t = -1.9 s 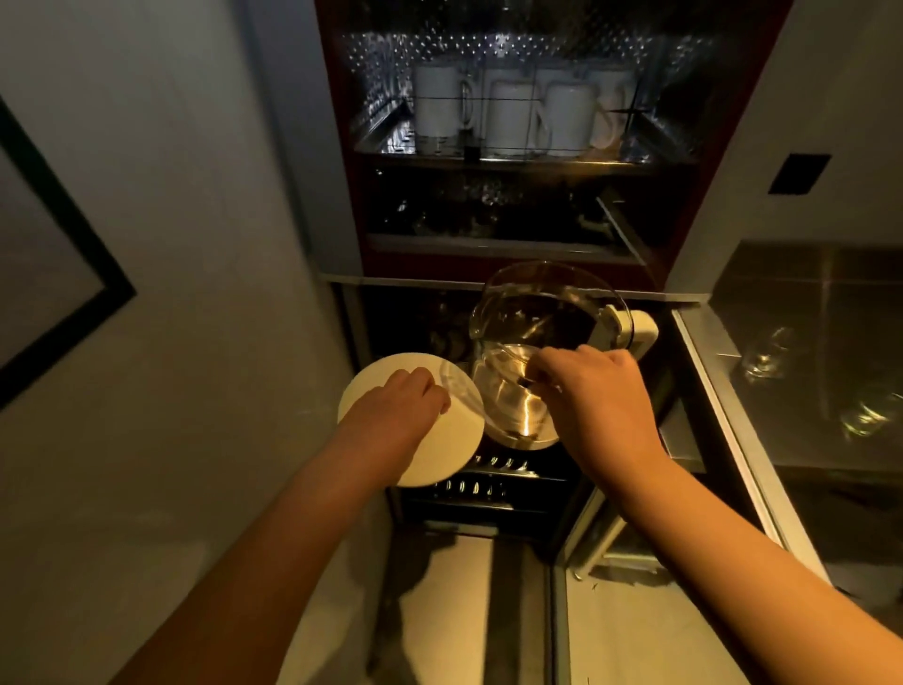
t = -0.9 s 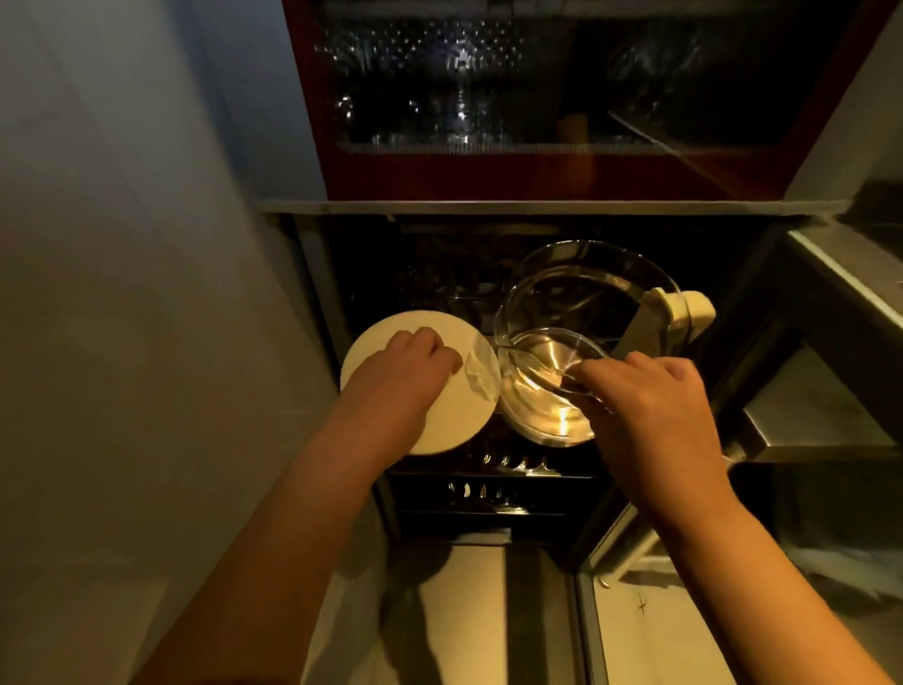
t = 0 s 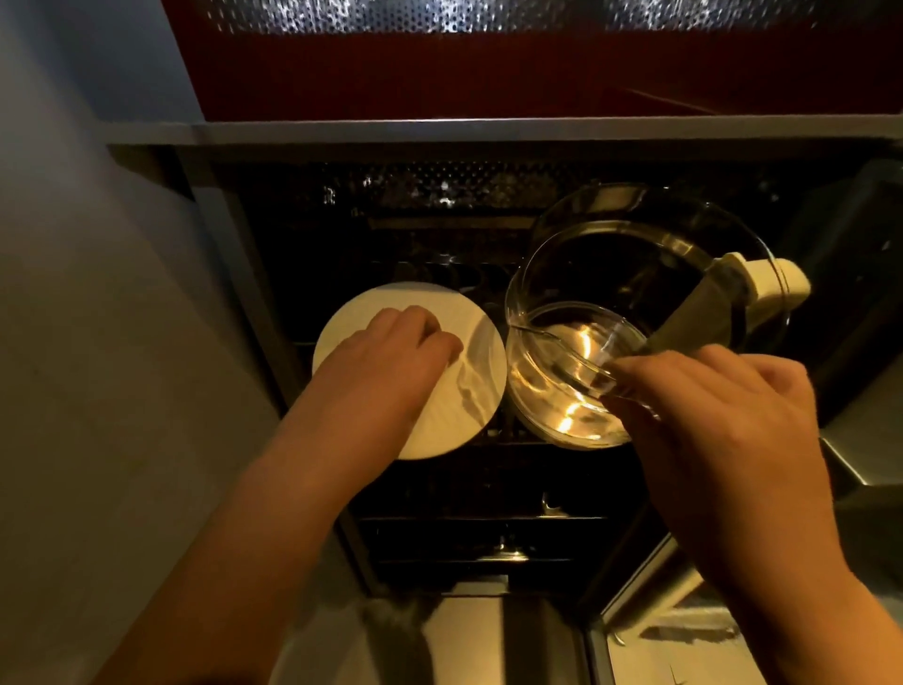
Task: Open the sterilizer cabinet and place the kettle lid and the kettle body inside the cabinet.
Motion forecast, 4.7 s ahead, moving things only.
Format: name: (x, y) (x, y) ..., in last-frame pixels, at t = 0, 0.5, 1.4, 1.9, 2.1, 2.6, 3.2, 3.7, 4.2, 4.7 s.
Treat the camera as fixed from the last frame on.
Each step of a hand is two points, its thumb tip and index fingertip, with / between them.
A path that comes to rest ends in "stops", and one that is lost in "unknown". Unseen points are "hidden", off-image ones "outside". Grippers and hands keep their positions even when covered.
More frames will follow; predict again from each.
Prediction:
glass kettle with white handle: (629, 318) (612, 322) (598, 328) hidden hidden hidden hidden hidden hidden hidden
left hand: (419, 399)/(465, 324) (402, 399)/(447, 336) (399, 390)/(435, 346) unknown
right hand: (627, 425)/(611, 395) (602, 399)/(587, 377) (588, 414)/(568, 393) unknown

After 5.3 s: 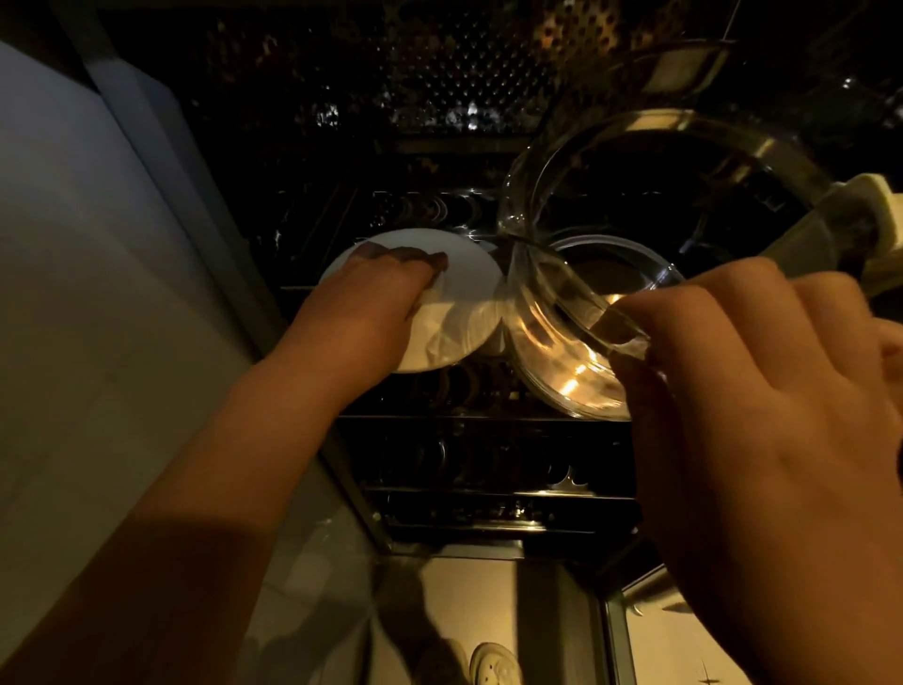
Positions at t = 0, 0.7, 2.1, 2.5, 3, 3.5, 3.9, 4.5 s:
glass kettle with white handle: hidden hidden hidden hidden hidden hidden (696, 199) (658, 219)

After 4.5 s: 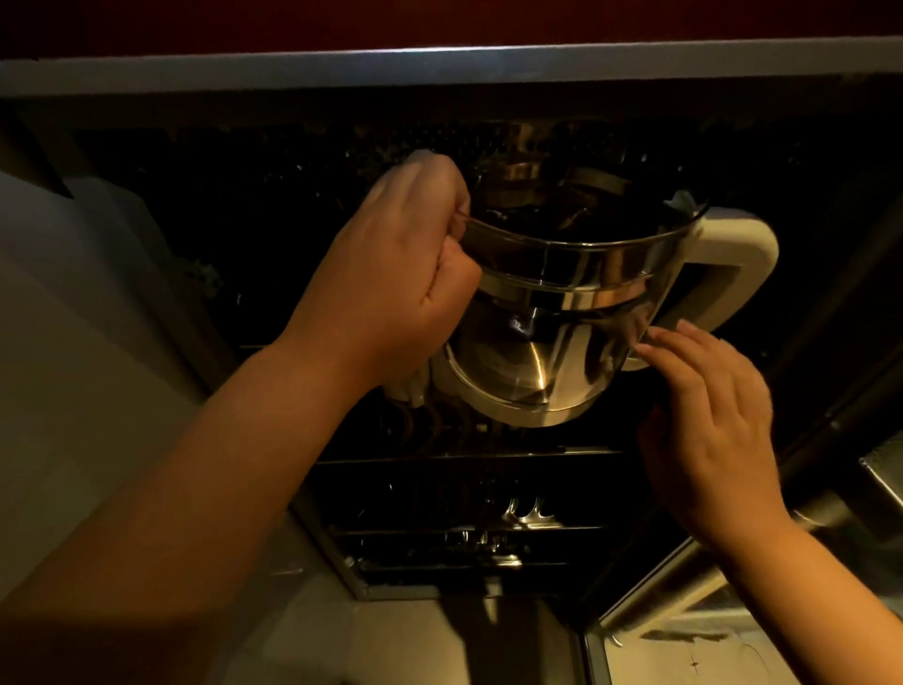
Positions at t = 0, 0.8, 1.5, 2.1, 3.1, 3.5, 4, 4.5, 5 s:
glass kettle with white handle: (562, 290) (572, 297) (478, 489) (430, 522) (421, 511) (460, 492) (473, 467) (463, 461) (474, 465)
left hand: (451, 238)/(456, 228) (597, 283)/(504, 285) (476, 479)/(385, 473) (415, 400)/(347, 425) (418, 353)/(422, 383) (451, 456)/(469, 389) (506, 588)/(474, 398) (512, 520)/(539, 462) (505, 488)/(534, 441)
right hand: (658, 396)/(651, 336) (668, 333)/(649, 326) (595, 506)/(562, 502) (580, 545)/(541, 547) (537, 601)/(520, 595) (540, 586)/(517, 554) (518, 559)/(536, 520) (522, 528)/(536, 455) (543, 510)/(524, 474)

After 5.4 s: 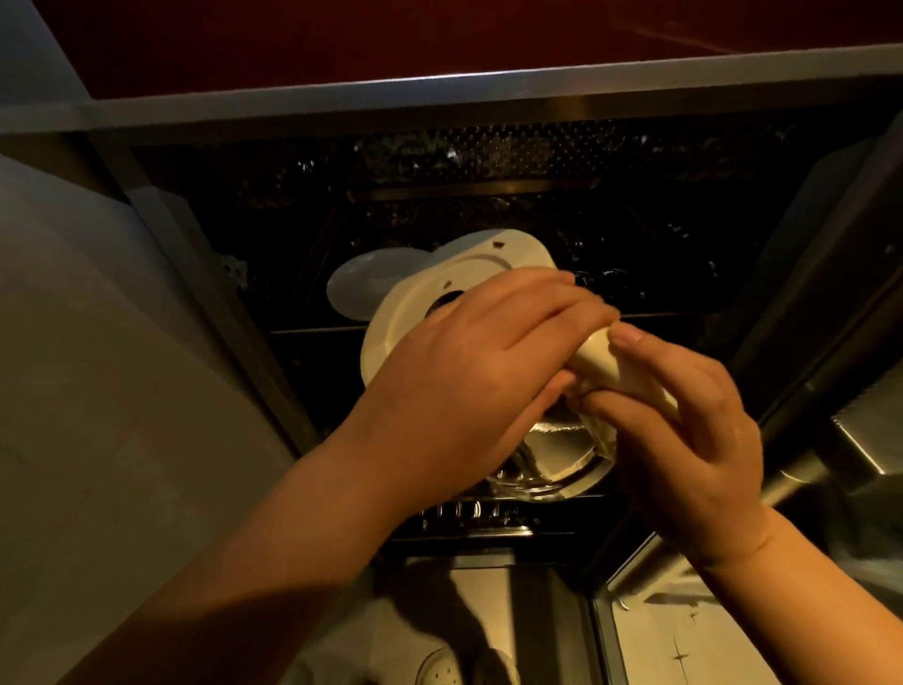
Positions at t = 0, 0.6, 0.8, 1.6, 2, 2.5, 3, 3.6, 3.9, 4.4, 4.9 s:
glass kettle with white handle: (505, 374) (560, 310) (560, 284) (552, 246) (548, 232) (542, 221) (545, 218) (551, 215) (551, 214) (546, 213) (559, 222)
left hand: (565, 365)/(597, 300) (607, 369)/(584, 244) (599, 330)/(589, 221) (556, 327)/(556, 204) (575, 357)/(566, 217) (554, 335)/(548, 232) (552, 359)/(574, 267) (541, 363)/(568, 282) (550, 382)/(566, 298) (560, 372)/(571, 303) (568, 379)/(567, 288)
right hand: (590, 391)/(597, 352) (680, 341)/(674, 340) (697, 316)/(676, 311) (557, 329)/(578, 260) (548, 319)/(615, 212) (532, 289)/(581, 191) (536, 354)/(582, 268) (556, 372)/(581, 286) (567, 414)/(575, 322) (548, 394)/(564, 317) (564, 405)/(574, 311)

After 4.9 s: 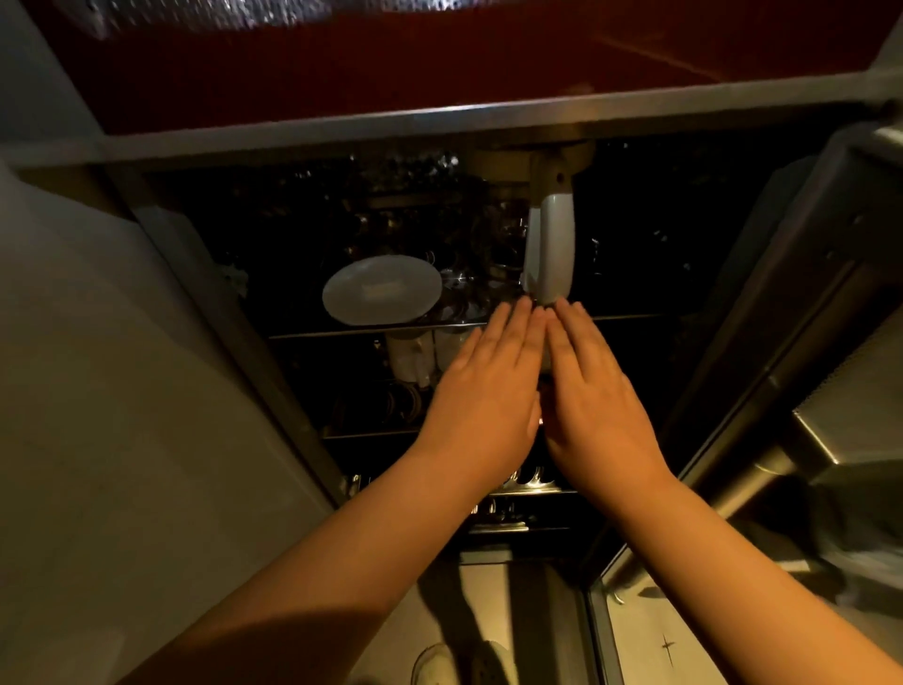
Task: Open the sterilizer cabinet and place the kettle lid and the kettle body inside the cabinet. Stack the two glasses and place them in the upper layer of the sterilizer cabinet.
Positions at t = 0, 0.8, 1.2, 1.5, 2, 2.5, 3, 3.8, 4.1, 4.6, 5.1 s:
left hand: (543, 378)/(540, 293) (852, 483)/(878, 187) unknown
right hand: (543, 402)/(550, 314) (821, 518)/(845, 270) unknown

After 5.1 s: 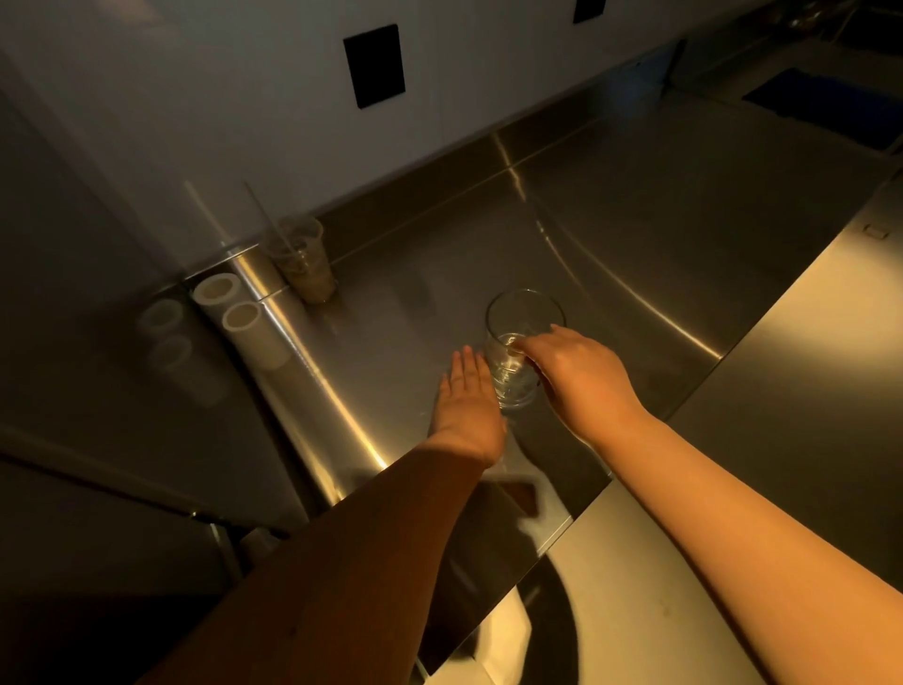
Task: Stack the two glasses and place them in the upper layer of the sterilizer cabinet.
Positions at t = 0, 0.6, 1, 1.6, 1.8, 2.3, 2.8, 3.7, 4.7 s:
short clear glass: (512, 379) (514, 383) (511, 387) (515, 387) (512, 384) (515, 386) (529, 379) (504, 343) (412, 469)
tall clear glass: (522, 335) (521, 344) (518, 347) (522, 342) (520, 341) (522, 341) (545, 331) (518, 274) (338, 380)
left hand: (499, 407)/(474, 347) (505, 407)/(473, 346) (503, 404)/(471, 347) (490, 394)/(470, 345) (488, 395)/(468, 345) (486, 396)/(468, 347) (489, 360)/(483, 367) (476, 298)/(535, 300) (297, 538)/(442, 541)
right hand: (526, 366)/(511, 349) (526, 378)/(509, 359) (508, 390)/(557, 321) (486, 383)/(557, 311) (485, 377)/(549, 316) (483, 376)/(547, 325) (505, 367)/(570, 313) (472, 336)/(535, 237) (857, 236)/(519, 258)

